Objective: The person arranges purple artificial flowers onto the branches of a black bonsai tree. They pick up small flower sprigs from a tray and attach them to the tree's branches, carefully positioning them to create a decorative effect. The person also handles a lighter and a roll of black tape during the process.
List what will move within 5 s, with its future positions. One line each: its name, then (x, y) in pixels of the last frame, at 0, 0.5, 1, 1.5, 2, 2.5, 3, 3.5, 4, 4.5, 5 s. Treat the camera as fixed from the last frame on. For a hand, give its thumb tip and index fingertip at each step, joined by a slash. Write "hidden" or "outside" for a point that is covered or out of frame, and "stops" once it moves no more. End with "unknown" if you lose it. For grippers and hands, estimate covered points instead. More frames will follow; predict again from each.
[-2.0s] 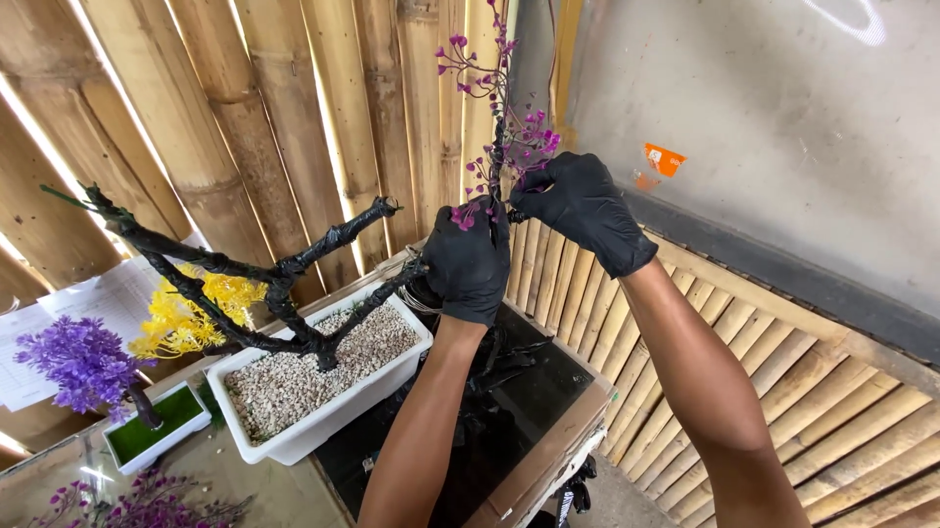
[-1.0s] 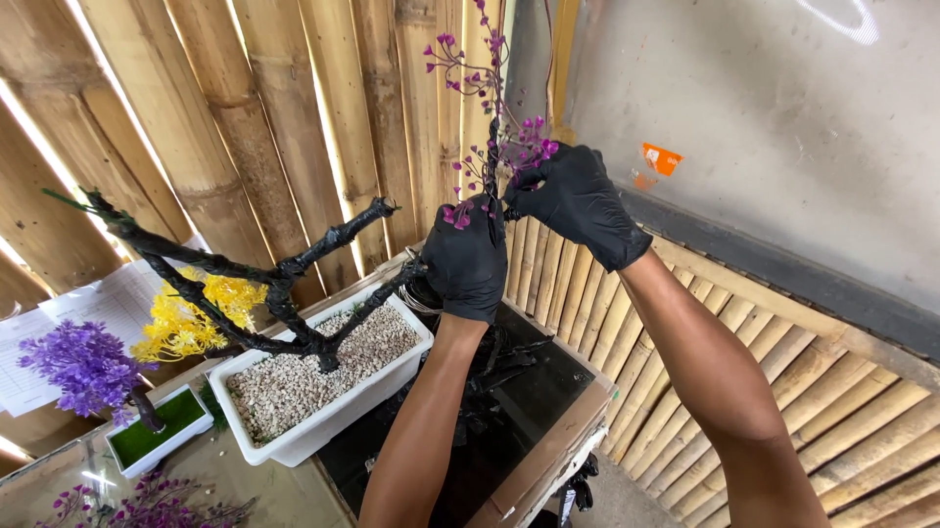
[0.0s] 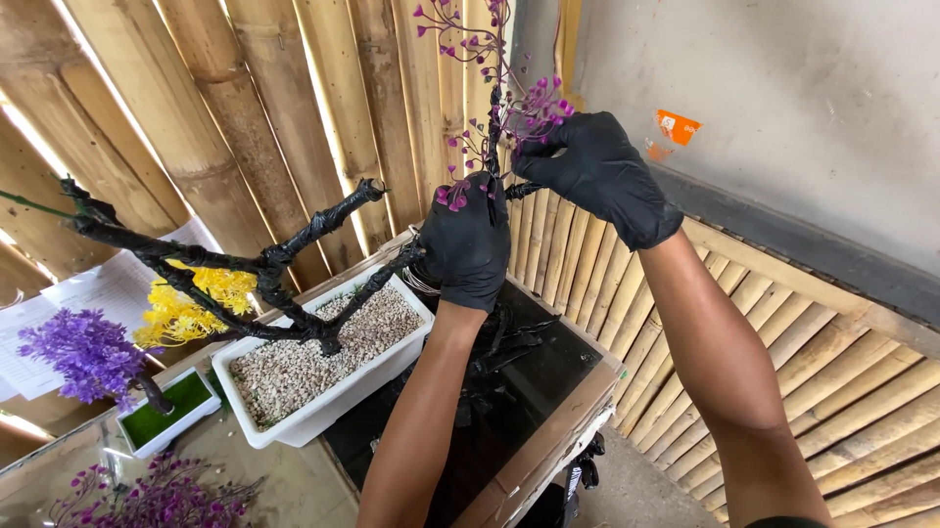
purple flower sprig: hidden hidden hidden hidden hidden hidden hidden hidden outside outside (371, 460)
pile of purple flower sprigs: (164, 496) (164, 496) (164, 496) (164, 496) outside outside outside outside outside outside outside
left hand: (503, 186)/(487, 168) (521, 211)/(485, 168) (513, 366)/(499, 325) outside/(212, 527) outside outside/(95, 493) (115, 495)/(148, 470) (231, 443)/(225, 431) (231, 499)/(219, 468) (229, 498)/(220, 478) (306, 527)/(287, 463)
right hand: (499, 168)/(521, 141) (564, 166)/(573, 142) (685, 164)/(643, 158) (482, 343)/(476, 338) (463, 364)/(456, 359) (460, 384)/(453, 376) (374, 464)/(368, 442) outside/(283, 516) outside outside (405, 419)/(405, 422)

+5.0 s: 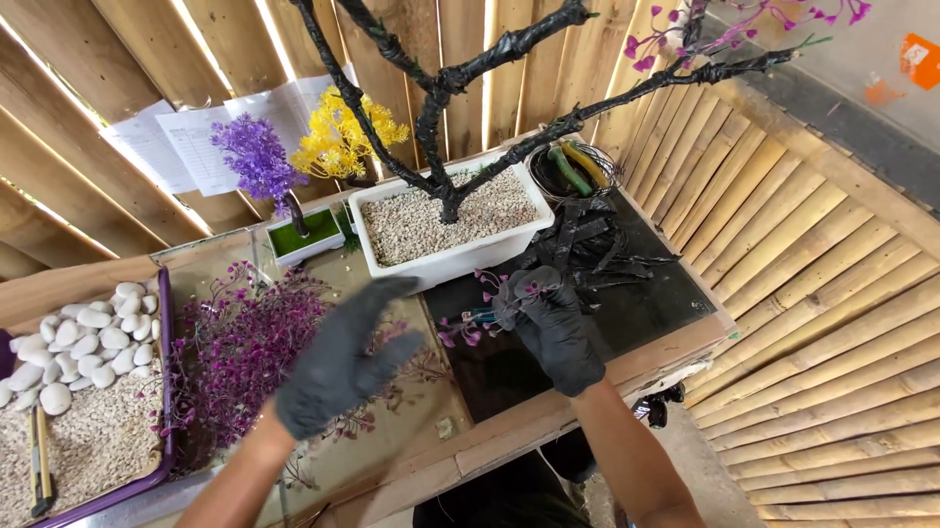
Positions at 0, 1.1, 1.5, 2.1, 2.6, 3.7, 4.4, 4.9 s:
purple flower sprig: (477, 312) (630, 293) outside outside outside outside outside outside
left hand: (425, 337)/(415, 283) (600, 276)/(603, 222) (737, 197)/(774, 130) (811, 50)/(836, 12) (815, 48)/(825, 24) (821, 44)/(825, 30) (826, 43)/(833, 34) (828, 41)/(835, 42)
right hand: (516, 286)/(515, 290) (606, 303)/(615, 297) (902, 84)/(912, 114) (919, 12)/(937, 27) (908, 17)/(922, 25) (884, 25)/(896, 18) (880, 27)/(887, 20) (864, 31)/(884, 20)

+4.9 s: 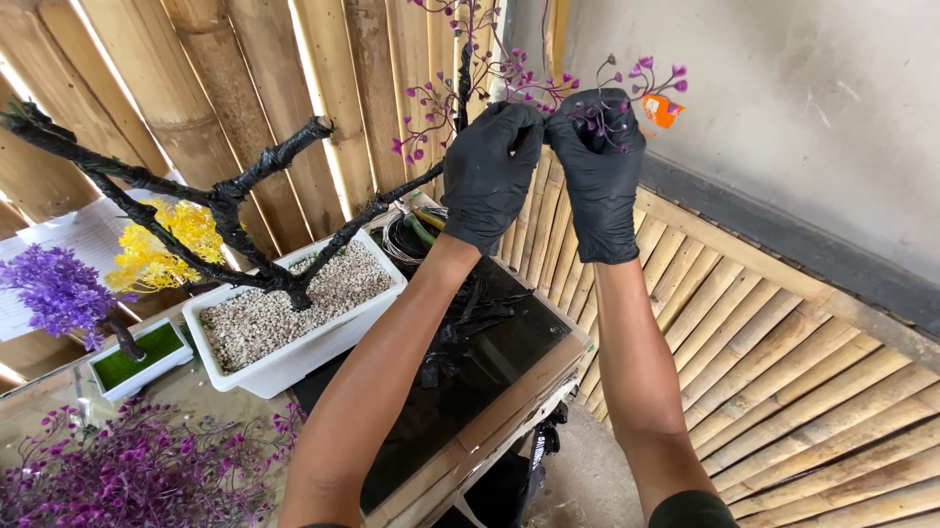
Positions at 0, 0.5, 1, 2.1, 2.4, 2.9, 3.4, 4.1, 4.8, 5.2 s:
pile of purple flower sprigs: (154, 466) (154, 466) (154, 466) (79, 515) (150, 508) outside (96, 521) stops
purple flower sprig: hidden hidden hidden hidden hidden hidden (175, 408) outside (145, 422) (129, 412)
left hand: (536, 125)/(542, 125) (553, 139)/(532, 108) (526, 163)/(519, 107) (189, 465)/(182, 432) (144, 420)/(148, 415) (132, 409)/(131, 395) (157, 350)/(146, 343) outside (140, 398)/(146, 386) (124, 395)/(136, 380)
right hand: (560, 115)/(564, 109) (576, 132)/(583, 110) (553, 175)/(561, 146) (361, 380)/(358, 381) (361, 381)/(360, 380) (327, 400)/(322, 384) (255, 363)/(250, 357) (273, 385)/(275, 374) (280, 378)/(269, 374) (271, 389)/(257, 372)

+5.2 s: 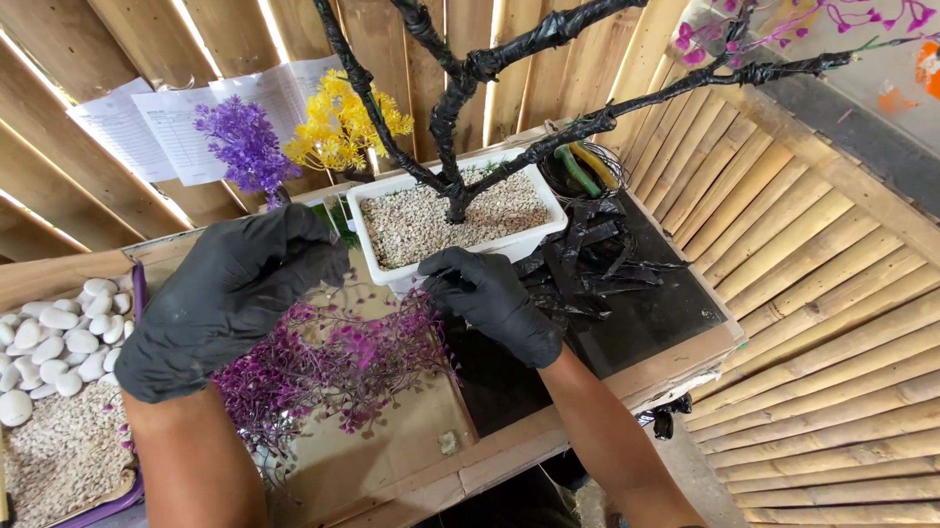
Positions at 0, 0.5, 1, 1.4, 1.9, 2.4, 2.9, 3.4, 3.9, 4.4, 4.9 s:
purple flower sprig: (335, 279) (371, 277) (388, 258) (359, 260) (383, 263) (304, 256) (324, 258) (311, 246) (295, 244) (306, 298) (333, 301)
purple flower sprig: hidden hidden hidden (411, 326) (436, 312) (514, 357) stops
purple flower sprig: hidden hidden hidden hidden hidden hidden hidden hidden (400, 331) (438, 319) (440, 390)
left hand: (334, 260)/(343, 248) (356, 214)/(353, 215) (351, 188)/(353, 192) (308, 176)/(307, 181) (362, 213)/(360, 209) (258, 197)/(252, 208) (290, 213)/(285, 225) (274, 203)/(273, 207) (239, 197)/(242, 206) (334, 276)/(336, 295) (331, 267)/(333, 279)
right hand: (429, 291)/(421, 270) (404, 338)/(401, 278) (389, 335)/(391, 277) (403, 327)/(396, 316) (454, 279)/(452, 272) (538, 347)/(527, 325) (440, 327)/(428, 339) (342, 285)/(321, 281) (403, 403)/(438, 373) (471, 297)/(470, 296) (477, 403)/(484, 374)

